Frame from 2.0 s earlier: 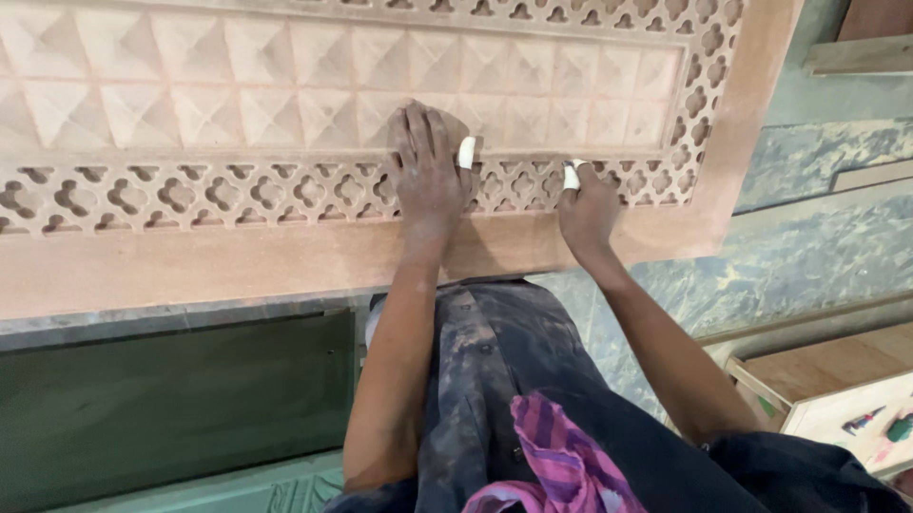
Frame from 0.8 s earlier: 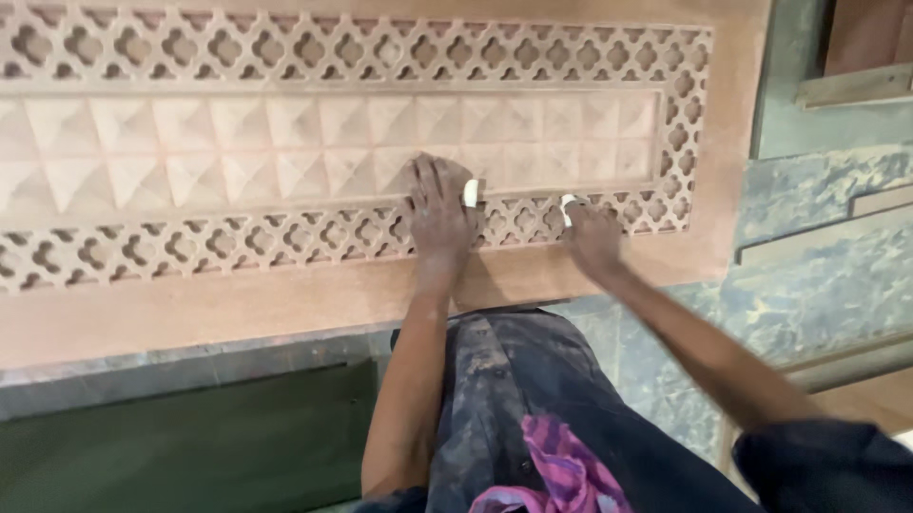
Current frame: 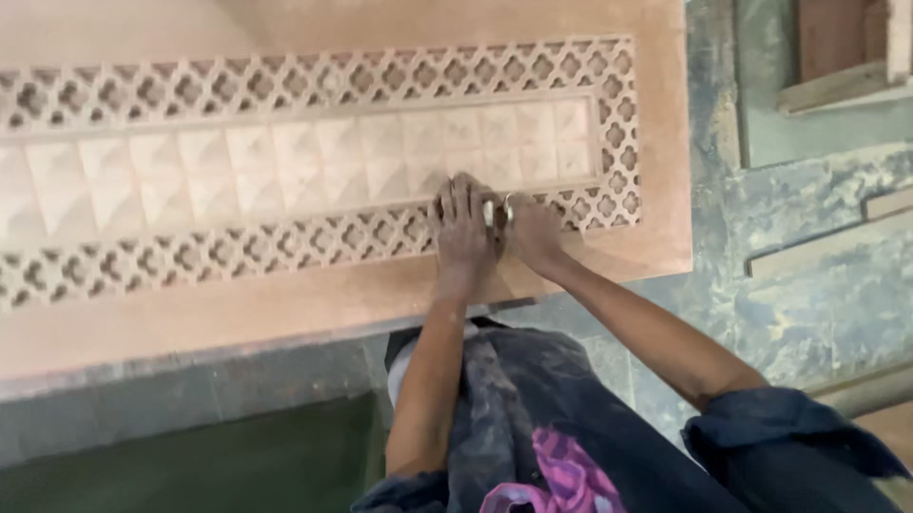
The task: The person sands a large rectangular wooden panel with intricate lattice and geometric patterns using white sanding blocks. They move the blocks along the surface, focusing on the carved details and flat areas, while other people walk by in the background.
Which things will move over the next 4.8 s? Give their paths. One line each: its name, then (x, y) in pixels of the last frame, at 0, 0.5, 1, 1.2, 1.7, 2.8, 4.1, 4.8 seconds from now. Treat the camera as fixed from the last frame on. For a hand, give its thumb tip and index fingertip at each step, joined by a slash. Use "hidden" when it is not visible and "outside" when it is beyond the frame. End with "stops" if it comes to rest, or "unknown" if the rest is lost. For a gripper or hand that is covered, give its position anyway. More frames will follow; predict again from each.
small folded dark sandpaper piece: (505, 205) (548, 193) hidden hidden hidden hidden hidden (577, 205)
left hand: (498, 213)/(476, 186) (501, 223)/(477, 195) (505, 224)/(480, 195) (508, 226)/(482, 199) (500, 235)/(475, 199) (493, 226)/(474, 196) (498, 204)/(479, 176) (512, 213)/(502, 189)
right hand: (514, 210)/(513, 200) (554, 208)/(548, 198) (547, 213)/(543, 201) (556, 224)/(546, 210) (550, 241)/(538, 226) (548, 233)/(537, 213) (518, 209)/(520, 200) (578, 211)/(570, 208)

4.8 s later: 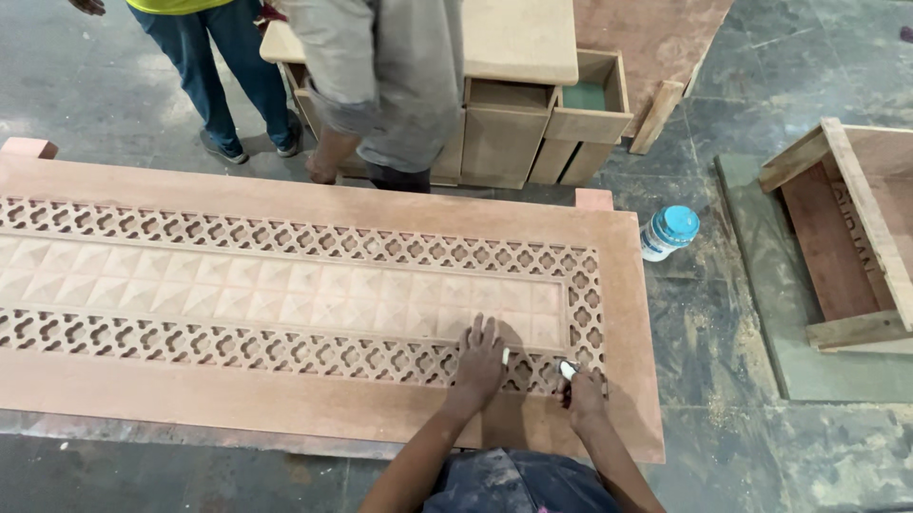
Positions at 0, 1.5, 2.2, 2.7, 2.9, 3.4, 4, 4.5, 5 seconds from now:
small folded dark sandpaper piece: (569, 365) (554, 351) (553, 352) (547, 352) (544, 352) (542, 353) (549, 351) (558, 359) (576, 350)
left hand: (505, 360)/(499, 338) (519, 371)/(522, 356) (521, 371)/(521, 346) (525, 366)/(519, 343) (523, 370)/(520, 342) (532, 360)/(518, 340) (532, 366)/(519, 338) (535, 362)/(525, 338) (535, 378)/(529, 348)
right hand: (571, 371)/(563, 367) (559, 364)/(556, 354) (556, 363)/(554, 349) (549, 365)/(547, 350) (549, 364)/(547, 351) (549, 361)/(543, 355) (561, 367)/(556, 361) (566, 364)/(554, 354) (581, 360)/(572, 361)

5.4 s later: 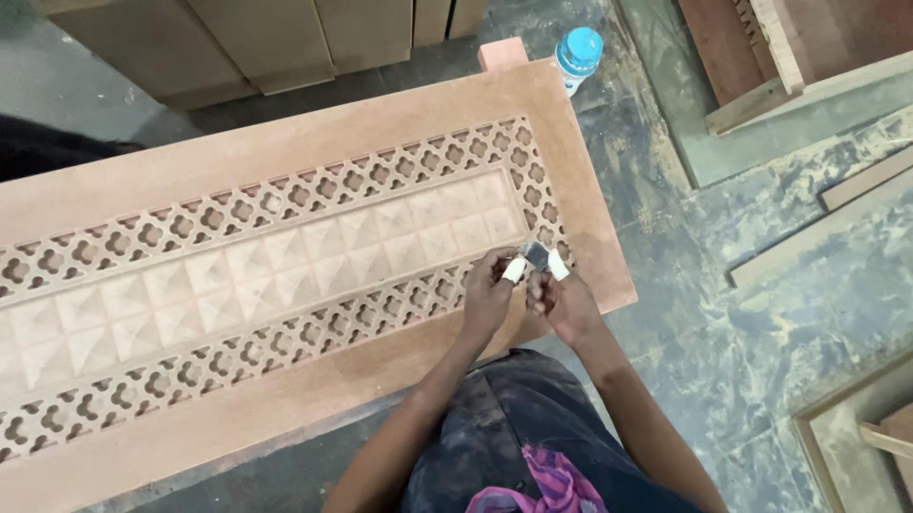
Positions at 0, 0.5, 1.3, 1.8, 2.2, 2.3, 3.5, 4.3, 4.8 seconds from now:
small folded dark sandpaper piece: (536, 255) (548, 258) (578, 265) (573, 267) (570, 263) (572, 262) (538, 270) (513, 234) (495, 234)
left hand: (511, 271)/(515, 251) (545, 271)/(539, 249) (567, 280)/(574, 270) (550, 270)/(551, 256) (562, 282)/(569, 253) (560, 283)/(568, 255) (505, 288)/(507, 271) (469, 263)/(439, 235) (477, 269)/(439, 229)
right hand: (555, 252)/(531, 263) (570, 263)/(548, 266) (583, 271)/(580, 242) (587, 275)/(592, 241) (572, 280)/(573, 265) (572, 278)/(576, 264) (546, 279)/(536, 272) (515, 237)/(516, 239) (512, 249)/(499, 240)

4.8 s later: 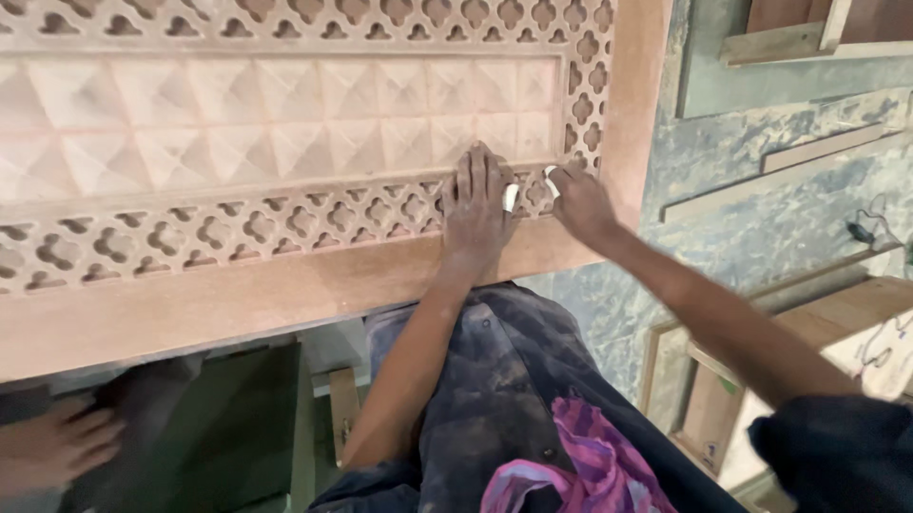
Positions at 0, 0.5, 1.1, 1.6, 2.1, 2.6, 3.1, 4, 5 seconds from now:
small folded dark sandpaper piece: (548, 172) (561, 167) (576, 161) (578, 166) (580, 171) (581, 172) (576, 166) (569, 158) hidden
left hand: (524, 212)/(493, 155) (523, 200)/(495, 153) (524, 205)/(491, 157) (516, 198)/(495, 159) (514, 196)/(489, 158) (515, 197)/(498, 156) (524, 193)/(501, 157) stops
right hand: (564, 195)/(550, 180) (565, 201)/(551, 182) (577, 163)/(579, 165) (583, 186)/(577, 175) (587, 180)/(588, 182) (595, 183)/(582, 172) (590, 188)/(583, 182) (589, 161)/(581, 163) (574, 154)/(574, 158)

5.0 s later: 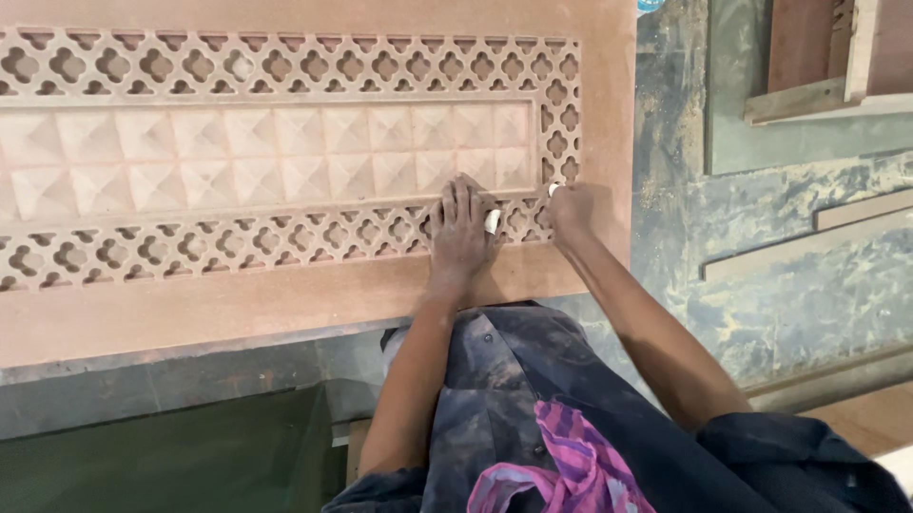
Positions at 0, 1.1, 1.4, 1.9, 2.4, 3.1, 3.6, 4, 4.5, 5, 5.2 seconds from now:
small folded dark sandpaper piece: hidden (554, 166) (551, 170) (543, 201) (541, 202) (538, 203) (576, 213) (585, 212) (582, 214) (496, 203) (489, 202)
left hand: (498, 221)/(472, 184) (503, 231)/(477, 186) (505, 233)/(476, 185) (505, 231)/(482, 189) (504, 234)/(486, 191) (502, 227)/(486, 193) (492, 241)/(485, 211) (488, 236)/(475, 213) (490, 232)/(474, 215) (472, 238)/(454, 220) (474, 236)/(454, 219)
right hand: (560, 187)/(559, 190) (567, 187)/(556, 174) (566, 200)/(562, 184) (542, 206)/(544, 212) (548, 222)/(537, 206) (542, 209)/(545, 206) (586, 224)/(577, 216) (588, 220)/(579, 221) (587, 225)/(575, 219) (505, 214)/(492, 206) (506, 218)/(494, 209)

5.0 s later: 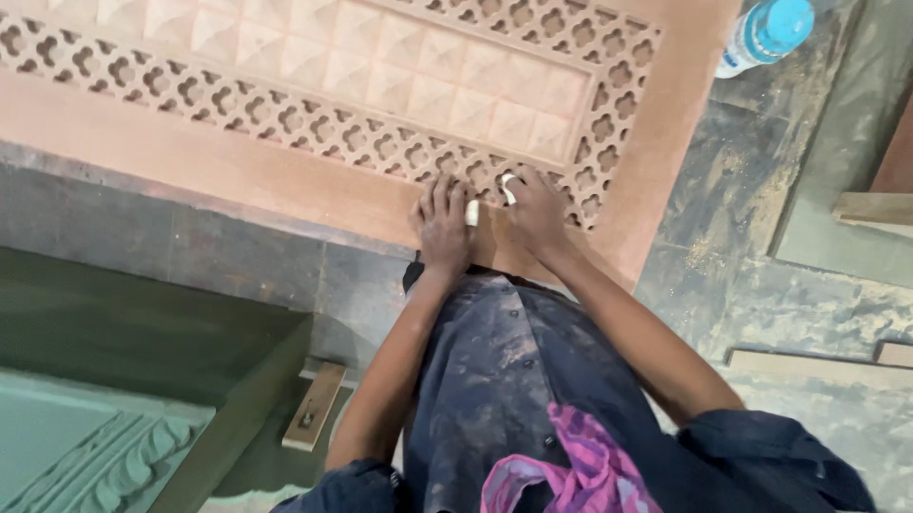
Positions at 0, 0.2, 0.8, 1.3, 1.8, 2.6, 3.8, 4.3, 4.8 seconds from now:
small folded dark sandpaper piece: (506, 180) (501, 177) (490, 170) hidden hidden (491, 211) (323, 119) (300, 116) (297, 107)
left hand: (473, 208)/(461, 184) (475, 207)/(460, 182) (452, 219)/(443, 182) (432, 206)/(426, 167) (423, 211)/(413, 174) (303, 160)/(285, 131) (245, 140)/(208, 109) (238, 123)/(208, 98) (235, 112)/(205, 88)
right hand: (512, 194)/(502, 181) (513, 198)/(504, 185) (499, 185)/(490, 171) (476, 176)/(472, 170) (487, 190)/(488, 183) (504, 234)/(500, 220) (330, 135)/(321, 138) (304, 113)/(305, 118) (294, 115)/(296, 105)

